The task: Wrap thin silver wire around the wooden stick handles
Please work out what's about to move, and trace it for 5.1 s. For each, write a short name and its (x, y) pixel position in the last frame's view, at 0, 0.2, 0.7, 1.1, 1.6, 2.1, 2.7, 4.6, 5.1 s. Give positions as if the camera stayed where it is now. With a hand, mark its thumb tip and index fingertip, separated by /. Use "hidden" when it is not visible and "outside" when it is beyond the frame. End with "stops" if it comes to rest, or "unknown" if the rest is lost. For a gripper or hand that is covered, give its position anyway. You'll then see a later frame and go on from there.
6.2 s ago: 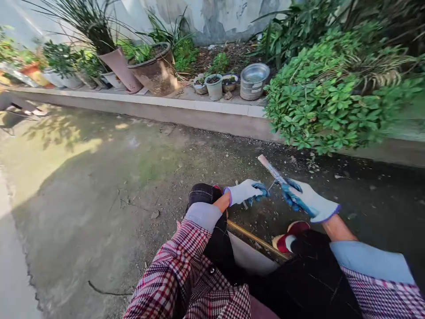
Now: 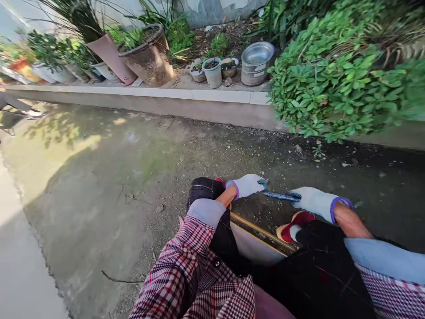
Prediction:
wire-wrapped wooden stick: (284, 196) (281, 202) (275, 183) (270, 197) (281, 185) (283, 193) (281, 178) (268, 169) (269, 168)
thin silver wire: (279, 196) (276, 200) (275, 184) (272, 196) (280, 185) (280, 191) (279, 176) (265, 164) (266, 165)
right hand: (288, 204)/(291, 204) (299, 214)/(300, 212) (286, 195)/(281, 190) (289, 209)/(287, 206) (291, 197)/(286, 193) (295, 206)/(291, 203) (292, 189)/(287, 182) (274, 180)/(270, 175) (277, 178)/(271, 175)

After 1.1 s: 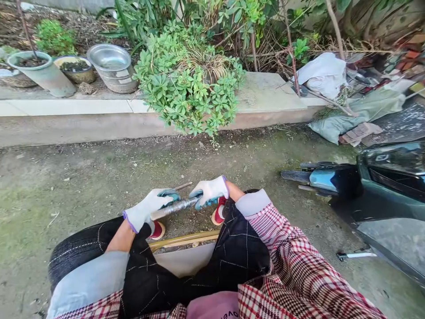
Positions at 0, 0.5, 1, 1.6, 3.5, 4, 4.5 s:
wire-wrapped wooden stick: (179, 206) (187, 188) (186, 196) (186, 181) (166, 180) (166, 179) (170, 185)
thin silver wire: (179, 205) (186, 188) (184, 196) (181, 182) (161, 177) (163, 178) (173, 180)
right hand: (197, 207)/(196, 204) (198, 193)/(195, 192) (197, 203)/(196, 201) (196, 186)/(192, 182) (175, 189)/(170, 185) (176, 186)/(171, 185) (182, 184)/(174, 173)

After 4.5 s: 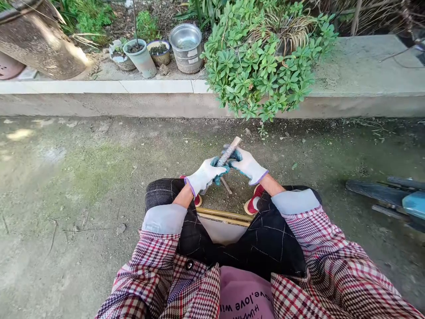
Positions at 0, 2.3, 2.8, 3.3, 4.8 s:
wire-wrapped wooden stick: (220, 163) hidden (217, 166) (222, 173) (236, 164)
thin silver wire: (223, 159) hidden (220, 162) (222, 173) (233, 164)

